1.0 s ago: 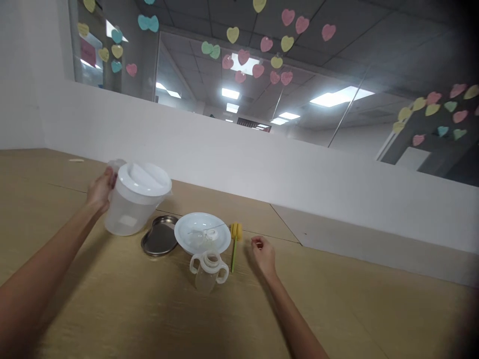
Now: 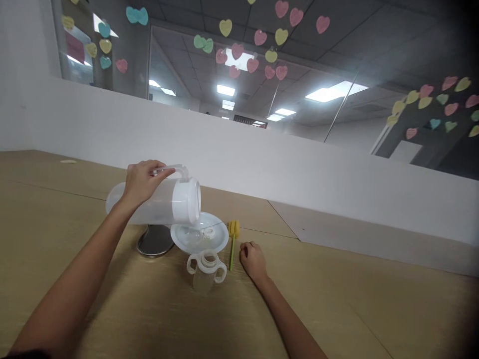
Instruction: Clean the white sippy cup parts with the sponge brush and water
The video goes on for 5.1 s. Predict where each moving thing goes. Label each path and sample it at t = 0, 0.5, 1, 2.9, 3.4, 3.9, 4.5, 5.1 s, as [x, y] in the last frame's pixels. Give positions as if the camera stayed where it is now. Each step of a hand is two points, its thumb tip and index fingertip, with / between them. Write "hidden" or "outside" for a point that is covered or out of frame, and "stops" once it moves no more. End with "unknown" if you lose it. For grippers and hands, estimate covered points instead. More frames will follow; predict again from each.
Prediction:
translucent pitcher with white lid: [159, 202] [158, 203] [165, 202] [134, 200] [131, 202] [127, 203] stops
yellow sponge brush with green handle: [233, 241] [233, 241] [233, 241] [233, 241] [233, 241] [235, 239] [247, 219] [246, 216]
left hand: [173, 169]/[168, 172] [175, 172]/[169, 173] [163, 162]/[162, 169] [118, 166]/[123, 175] [111, 175]/[119, 179] [67, 175]/[78, 171] [206, 230]/[201, 233] [202, 240]/[197, 248]
right hand: [245, 249]/[241, 250] [245, 249]/[241, 250] [244, 249]/[241, 250] [244, 248]/[242, 250] [243, 248]/[240, 249] [229, 252]/[228, 256] [245, 241]/[243, 237] [244, 241]/[240, 238]

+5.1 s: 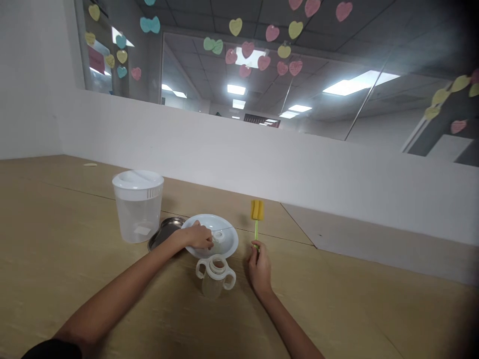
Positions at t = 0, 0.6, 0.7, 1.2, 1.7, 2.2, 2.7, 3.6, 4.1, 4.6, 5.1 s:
yellow sponge brush with green handle: [257, 222] [245, 223] [241, 225] [238, 225] [240, 223] [238, 224] [236, 228] [231, 230] [239, 225] [237, 227] [235, 227]
clear weighted straw with round disc: hidden [210, 214] [212, 213] [214, 213] [214, 214] [214, 213] [211, 210] [215, 212] [175, 221] [170, 226] [165, 232]
left hand: [211, 244]/[206, 252] [217, 218]/[218, 221] [220, 215]/[219, 217] [220, 206]/[217, 213] [216, 211]/[214, 216] [217, 211]/[215, 214] [213, 201]/[211, 213] [222, 213]/[218, 216] [179, 219]/[172, 226] [185, 223]/[183, 225] [213, 245]/[220, 243]
right hand: [255, 248]/[250, 243] [251, 250]/[250, 235] [247, 251]/[244, 238] [248, 249]/[243, 238] [248, 248]/[243, 237] [247, 248]/[243, 237] [246, 253]/[241, 238] [246, 254]/[239, 240] [251, 249]/[246, 238] stops

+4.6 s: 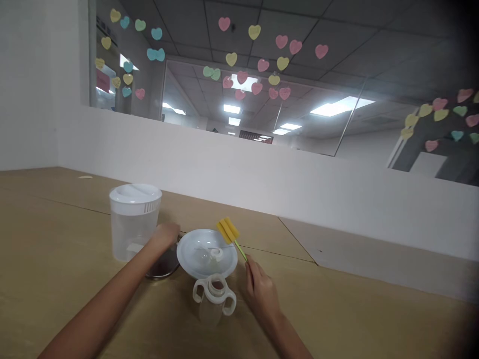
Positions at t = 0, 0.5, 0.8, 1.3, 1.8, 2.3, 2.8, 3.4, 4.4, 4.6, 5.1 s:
clear plastic cap: hidden hidden [212, 260] [209, 210] [232, 231] [211, 223] [176, 234] hidden hidden hidden hidden
clear silicone spout: hidden hidden hidden [216, 253] [216, 253] [216, 253] [216, 253] [216, 253] [209, 229] [211, 225] [183, 233]
left hand: [182, 239]/[179, 241] [210, 263]/[218, 261] [204, 262]/[216, 256] [208, 206]/[208, 203] [229, 231]/[227, 220] [209, 227]/[211, 215] [170, 241]/[181, 231] [203, 242]/[210, 238] [209, 220]/[209, 221] [210, 219]/[210, 220] [186, 225]/[184, 228]

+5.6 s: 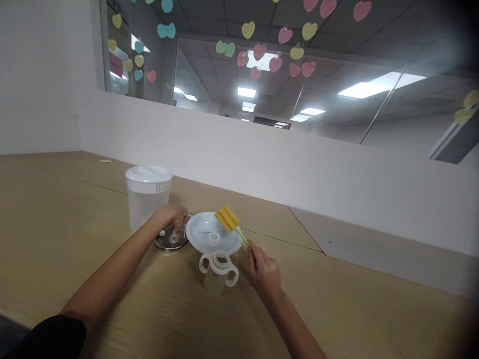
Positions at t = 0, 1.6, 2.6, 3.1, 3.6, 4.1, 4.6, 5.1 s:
yellow sponge brush with green handle: [237, 228] [243, 243] [236, 231] [242, 232] [251, 227] [226, 214] hidden hidden
sippy cup body with two white handles: [217, 272] [217, 272] [217, 272] [217, 272] [209, 233] [203, 200] [208, 204] [207, 206]
white screw collar ring: [214, 238] [228, 226] [173, 234] stops
left hand: [178, 234]/[186, 227] [224, 231]/[236, 216] [175, 239]/[177, 232] [213, 252]/[217, 239] unknown
right hand: [250, 250]/[247, 241] [252, 258]/[245, 248] [250, 252]/[247, 245] [251, 251]/[247, 244] [257, 248]/[252, 241] [252, 238]/[246, 231] [236, 223]/[235, 226] [238, 213]/[234, 213]

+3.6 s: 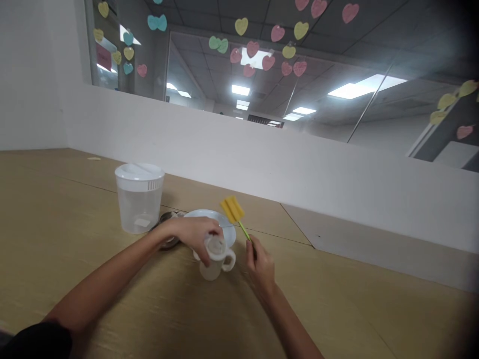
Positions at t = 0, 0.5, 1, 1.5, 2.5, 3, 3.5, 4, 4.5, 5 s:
yellow sponge brush with green handle: [239, 222] [211, 208] hidden hidden [248, 239] [245, 242] [243, 248] stops
sippy cup body with two white handles: [202, 231] [196, 198] [201, 201] [200, 203] [204, 202] [218, 261] [213, 268] stops
thin wire straw brush: [223, 227] [223, 227] [223, 227] [223, 227] [223, 227] [218, 228] [213, 228] [216, 225] [219, 232] [212, 223]
right hand: [249, 244]/[244, 237] [244, 234]/[238, 227] [229, 219]/[228, 223] [230, 210]/[226, 210] [254, 254]/[256, 254] [244, 248]/[248, 255] [232, 225]/[231, 227] [235, 223]/[232, 224] [230, 219]/[224, 219] [217, 224]/[212, 223]

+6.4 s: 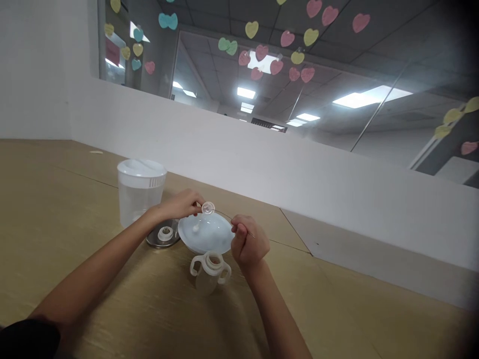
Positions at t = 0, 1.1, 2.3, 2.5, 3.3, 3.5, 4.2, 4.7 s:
clear weighted straw with round disc: [201, 212] [207, 214] [210, 211] [212, 212] [216, 211] [218, 214] [222, 203] [210, 211]
thin wire straw brush: [222, 218] [218, 218] [220, 207] [227, 208] [240, 205] [241, 207] [252, 198] [279, 198]
left hand: [203, 210]/[198, 217] [213, 215]/[211, 222] [219, 216]/[216, 220] [220, 217]/[219, 220] [217, 213]/[217, 215] [217, 213]/[217, 215] [219, 206]/[224, 202] [208, 210]/[212, 211]
right hand: [240, 226]/[228, 225] [227, 221]/[220, 229] [224, 206]/[222, 208] [239, 201]/[237, 205] [264, 195]/[263, 199] [262, 196]/[260, 199] [288, 191]/[287, 196] [318, 192]/[315, 199]

